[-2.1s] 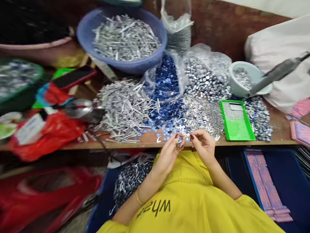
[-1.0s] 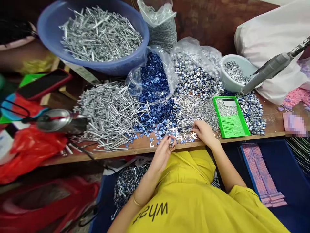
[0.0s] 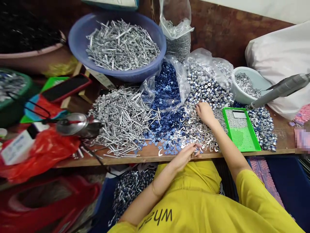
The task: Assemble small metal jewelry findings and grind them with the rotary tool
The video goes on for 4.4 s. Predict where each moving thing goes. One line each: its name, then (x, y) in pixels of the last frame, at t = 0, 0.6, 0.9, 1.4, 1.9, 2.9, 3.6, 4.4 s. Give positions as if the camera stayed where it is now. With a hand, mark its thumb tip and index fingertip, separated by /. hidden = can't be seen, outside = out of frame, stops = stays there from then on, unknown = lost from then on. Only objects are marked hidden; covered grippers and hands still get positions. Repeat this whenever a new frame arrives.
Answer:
silver and blue metal assembly: (196, 150) (195, 138) (184, 147) (160, 148) (166, 144) hidden (184, 160) (177, 155)
left hand: (196, 148)/(201, 147) (195, 133)/(200, 135) (185, 143)/(190, 143) (158, 147)/(162, 144) (163, 143)/(166, 141) unknown
right hand: (196, 108)/(195, 109) (195, 124)/(192, 125) (203, 143)/(202, 130) (203, 132)/(205, 119) (192, 139)/(189, 128) (202, 149)/(200, 147) (197, 167)/(196, 160) (203, 134)/(202, 133)

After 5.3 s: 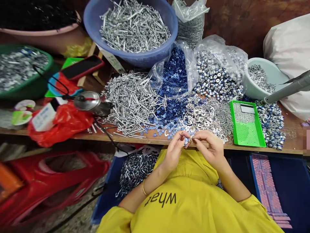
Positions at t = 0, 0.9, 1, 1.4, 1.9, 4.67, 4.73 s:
silver and blue metal assembly: (187, 141) (183, 138) (183, 138) (186, 143) (200, 144) hidden hidden
left hand: (183, 138)/(189, 138) (181, 135)/(184, 138) (181, 136)/(185, 138) (184, 142)/(190, 142) (202, 143)/(205, 145) (151, 170)/(153, 169) (152, 166)/(156, 164)
right hand: (195, 142)/(192, 142) (203, 138)/(204, 136) (204, 137)/(203, 138) (190, 148)/(189, 142) (242, 123)/(248, 109) unknown

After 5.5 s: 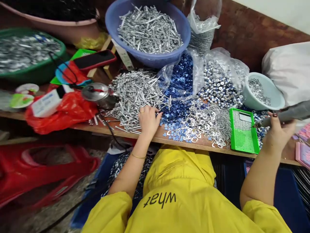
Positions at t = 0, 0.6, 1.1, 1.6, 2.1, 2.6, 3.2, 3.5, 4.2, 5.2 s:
gray rotary tool: (288, 115) (294, 97) stops
silver metal pin with fittings: hidden (154, 113) (169, 127) (186, 135) (191, 138) (197, 139) (203, 142) (205, 139) (194, 138) (201, 137)
left hand: (162, 113)/(157, 111) (158, 113)/(154, 116) (170, 127)/(172, 128) (186, 137)/(188, 136) (190, 139)/(192, 139) (196, 140)/(198, 140) (203, 143)/(205, 144) (203, 141)/(205, 143) (194, 141)/(196, 138) (201, 135)/(199, 140)
right hand: (272, 115)/(285, 111) (220, 135)/(218, 134) (230, 145)/(229, 144) (224, 140)/(222, 138) (222, 141)/(222, 140) (220, 139)/(220, 139) (221, 140)/(220, 139) (214, 142)/(211, 139) (201, 139)/(198, 132) (210, 140)/(209, 138)

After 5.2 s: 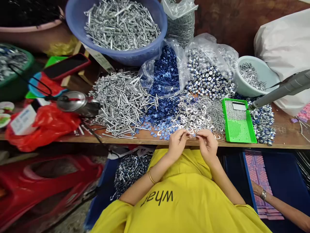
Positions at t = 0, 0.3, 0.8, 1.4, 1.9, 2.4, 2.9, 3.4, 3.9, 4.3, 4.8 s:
silver metal pin with fittings: (190, 135) (193, 132) (191, 133) (174, 130) (180, 130) (173, 141) (175, 141) (172, 133) (164, 130) stops
silver and blue cylindrical bead: hidden hidden hidden (190, 96) (186, 129) (178, 141) (180, 141) (277, 122) (274, 109) hidden hidden
left hand: (189, 132)/(189, 137) (194, 131)/(195, 131) (188, 134)/(191, 138) (172, 131)/(177, 132) (175, 131)/(179, 135) (168, 140)/(173, 145) (168, 141)/(173, 145) (166, 131)/(170, 134) (159, 130)/(162, 131) (159, 132)/(163, 131) (159, 133)/(163, 131)
right hand: (199, 137)/(197, 135) (207, 132)/(205, 131) (197, 134)/(193, 133) (192, 98)/(189, 96) (188, 132)/(182, 128) (182, 142)/(179, 141) (182, 143)/(180, 141) (269, 124)/(273, 122) (269, 108)/(270, 102) (211, 69)/(210, 61) unknown

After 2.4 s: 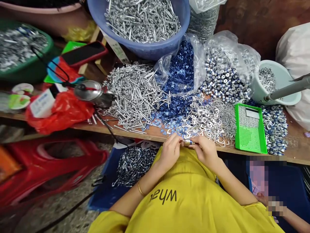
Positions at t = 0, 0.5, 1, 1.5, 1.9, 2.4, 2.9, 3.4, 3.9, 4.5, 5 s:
silver metal pin with fittings: (184, 142) (185, 142) (183, 134) (174, 129) (173, 130) (173, 131) (174, 129) (174, 129) (182, 134) (188, 145) (167, 136)
silver and blue cylindrical bead: (189, 142) (191, 142) (296, 137) (294, 122) hidden hidden hidden hidden hidden hidden hidden
silver and blue cylindrical bead: hidden hidden hidden hidden hidden hidden hidden (221, 89) (206, 123) (192, 145) (168, 136)
left hand: (179, 140)/(183, 146) (178, 141)/(183, 146) (177, 130)/(181, 134) (170, 129)/(172, 130) (169, 130)/(173, 130) (168, 131)/(172, 129) (171, 130)/(174, 129) (171, 129)/(174, 128) (178, 133)/(182, 136) (186, 145)/(191, 143) (164, 133)/(171, 134)
right hand: (193, 144)/(191, 143) (193, 145)/(192, 143) (287, 138)/(291, 136) (289, 121)/(291, 114) (228, 71)/(229, 62) unknown

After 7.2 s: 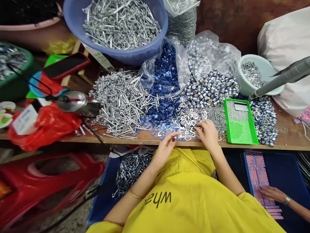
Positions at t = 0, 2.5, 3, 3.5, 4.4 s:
silver metal pin with fittings: (177, 136) (171, 146) (178, 141) (177, 140) (181, 135)
silver and blue cylindrical bead: (178, 136) (172, 146) (179, 141) (178, 140) (181, 135)
left hand: (175, 138)/(180, 136) (172, 142)/(175, 147) (179, 139)/(182, 142) (177, 139)/(181, 140) (179, 134)/(184, 134)
right hand: (197, 127)/(196, 127) (187, 145)/(186, 145) (205, 146)/(200, 140) (203, 116)/(202, 116) (204, 124)/(203, 124)

